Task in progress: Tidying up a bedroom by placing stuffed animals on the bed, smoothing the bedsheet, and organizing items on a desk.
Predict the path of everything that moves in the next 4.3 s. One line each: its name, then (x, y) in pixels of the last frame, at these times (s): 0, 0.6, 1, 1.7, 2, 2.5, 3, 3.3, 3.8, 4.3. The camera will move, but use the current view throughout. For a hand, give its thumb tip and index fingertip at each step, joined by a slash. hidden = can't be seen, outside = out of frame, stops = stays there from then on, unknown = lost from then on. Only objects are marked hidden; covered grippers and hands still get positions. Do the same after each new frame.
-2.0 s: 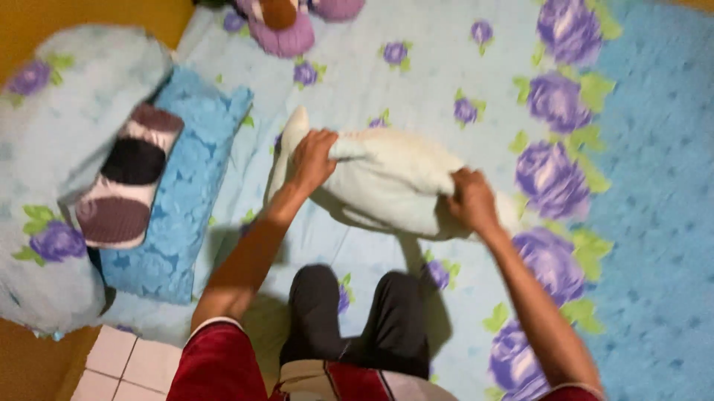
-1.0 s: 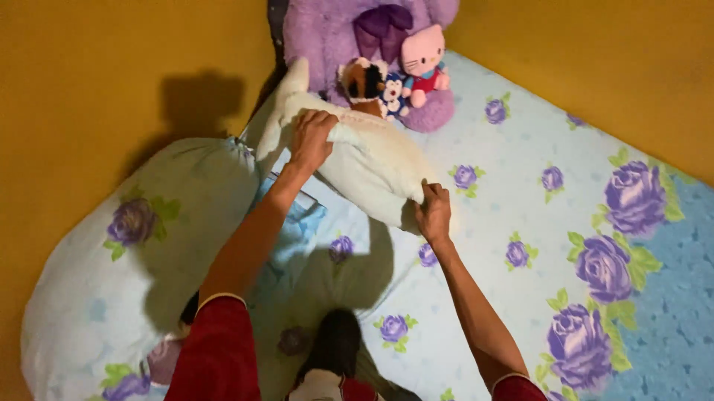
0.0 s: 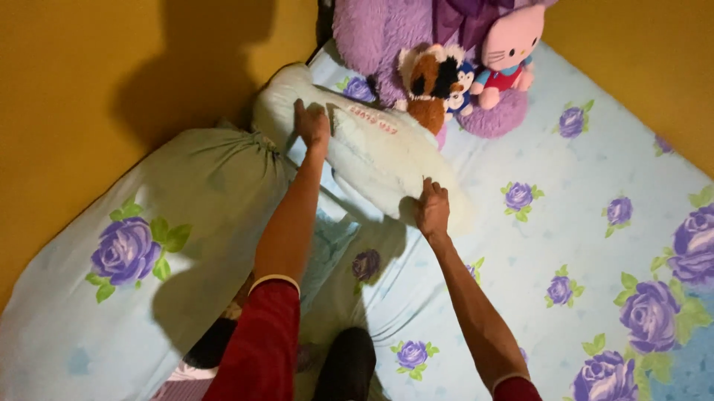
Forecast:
pale blue dolphin plush: (370, 156) (372, 168) (380, 174) (372, 163) (370, 164) (366, 157) (366, 150) (369, 147) (371, 157) (371, 157)
left hand: (298, 103)/(298, 99) (323, 115)/(299, 96) (342, 135)/(350, 108) (338, 135)/(331, 109) (308, 104)/(298, 84) (292, 95)/(291, 97) (345, 117)/(333, 90) (333, 109)/(324, 92) (391, 186)/(388, 160) (433, 292)/(440, 275)
right hand: (415, 203)/(425, 181) (420, 213)/(429, 194) (421, 223)/(441, 190) (426, 205)/(427, 200) (412, 217)/(437, 192) (417, 199)/(422, 185) (403, 193)/(412, 181) (406, 186)/(413, 175) (440, 249)/(449, 231) (465, 343)/(476, 329)

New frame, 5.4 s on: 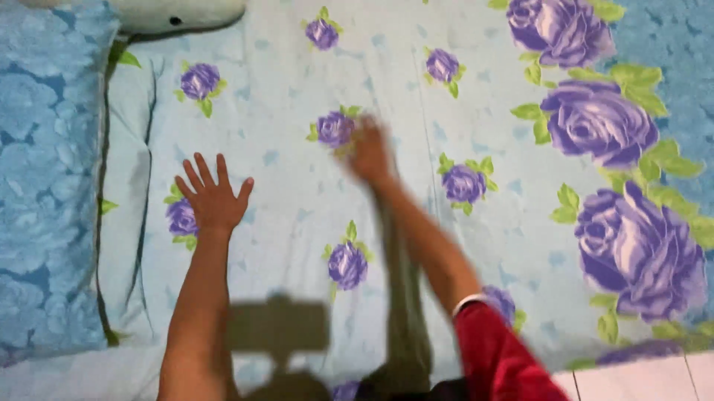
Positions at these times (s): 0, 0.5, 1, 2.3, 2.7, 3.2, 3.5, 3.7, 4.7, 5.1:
blue bedsheet with purple roses: (435, 78) (435, 78) (435, 78) (428, 177) (405, 181) (413, 182) (424, 179) (414, 158) (388, 104) (385, 103)
left hand: (252, 181)/(220, 158) (279, 193)/(267, 173) (225, 236)/(193, 214) (317, 339)/(314, 322) (297, 351)/(297, 347) (299, 369)/(303, 369) (303, 370)/(306, 378) (322, 373)/(318, 374) (449, 327)/(443, 327) (483, 326)/(480, 327)
right hand: (348, 152)/(355, 130) (391, 165)/(387, 148) (263, 258)/(264, 225) (358, 341)/(354, 322) (360, 337)/(355, 332) (382, 359)/(379, 361) (384, 360)/(381, 361) (395, 359)/(393, 358) (525, 335)/(523, 344) (557, 334)/(551, 338)

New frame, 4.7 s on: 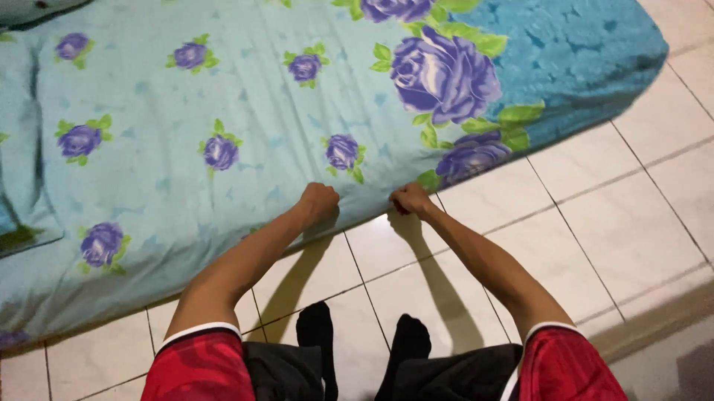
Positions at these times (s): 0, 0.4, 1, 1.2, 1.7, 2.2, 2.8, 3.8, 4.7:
blue bedsheet with purple roses: (268, 61) (283, 60) (284, 61) (283, 50) (293, 41) (280, 1) outside outside outside
left hand: (327, 206)/(323, 208) (369, 207)/(368, 210) (402, 201)/(401, 203) (437, 183)/(436, 180) (427, 182)/(438, 172) (418, 156)/(430, 145) (476, 120)/(503, 105) (487, 40)/(492, 17) (539, 45)/(556, 23)
right hand: (391, 196)/(392, 204) (421, 191)/(418, 197) (440, 190)/(439, 194) (459, 178)/(458, 180) (478, 178)/(477, 184) (490, 156)/(486, 170) (526, 150)/(517, 158) (477, 68)/(478, 50) (620, 100)/(611, 109)

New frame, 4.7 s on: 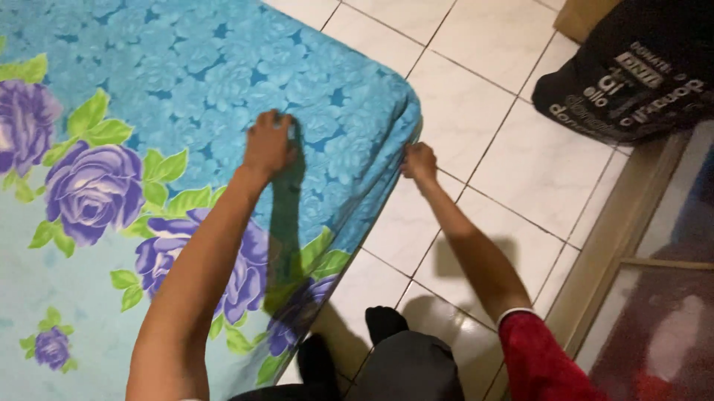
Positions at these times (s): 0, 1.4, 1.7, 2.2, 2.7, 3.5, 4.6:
blue bedsheet with purple roses: (100, 189) (110, 110) (121, 125) (121, 101) (132, 155) outside outside
left hand: (292, 149)/(292, 119) (409, 91)/(406, 76) (409, 78)/(397, 78) (405, 75)/(397, 73) (403, 83)/(393, 76) (298, 102)/(263, 96) (295, 274)/(281, 265)
right hand: (407, 145)/(406, 153) (426, 93)/(421, 98) (417, 80)/(416, 91) (400, 88)/(405, 93) (414, 99)/(413, 100) (274, 87)/(258, 78) (202, 228)/(169, 229)

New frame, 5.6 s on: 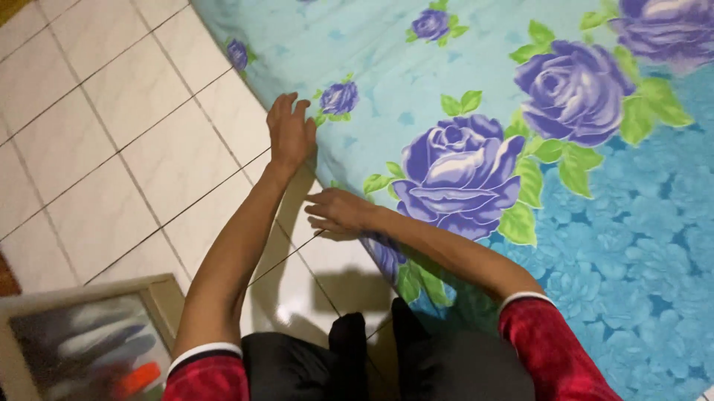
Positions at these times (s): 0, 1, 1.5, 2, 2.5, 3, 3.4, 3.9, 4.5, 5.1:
blue bedsheet with purple roses: (513, 78) (513, 78) (513, 78) (513, 78) (513, 78) (513, 78) (513, 78) (513, 78) outside outside
left hand: (309, 119)/(307, 103) (314, 59)/(318, 40) (227, 21)/(227, 3) outside outside outside outside outside outside outside
right hand: (308, 225)/(299, 213) (410, 55)/(423, 33) (329, 24)/outside outside outside outside outside outside outside outside

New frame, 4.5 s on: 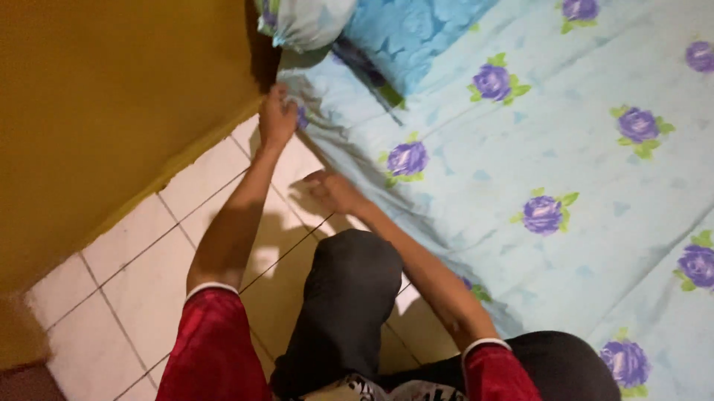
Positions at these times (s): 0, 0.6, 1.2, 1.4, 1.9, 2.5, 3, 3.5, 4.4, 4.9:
blue bedsheet with purple roses: (636, 167) (584, 163) (578, 155) (586, 149) (542, 156) (517, 148) (555, 132) (699, 192) stops
left hand: (294, 102)/(287, 86) (282, 80)/(280, 69) (282, 104)/(283, 95) (293, 104)/(292, 104) (282, 108)/(284, 113) (282, 106)/(284, 108) (279, 97)/(277, 105) (273, 32)/(260, 28) outside outside
right hand: (309, 195)/(300, 179) (334, 134)/(330, 135) (312, 145)/(308, 148) (308, 143)/(308, 147) (319, 150)/(318, 153) (305, 147)/(304, 149) (295, 136)/(291, 138) (348, 44)/(337, 54) outside outside

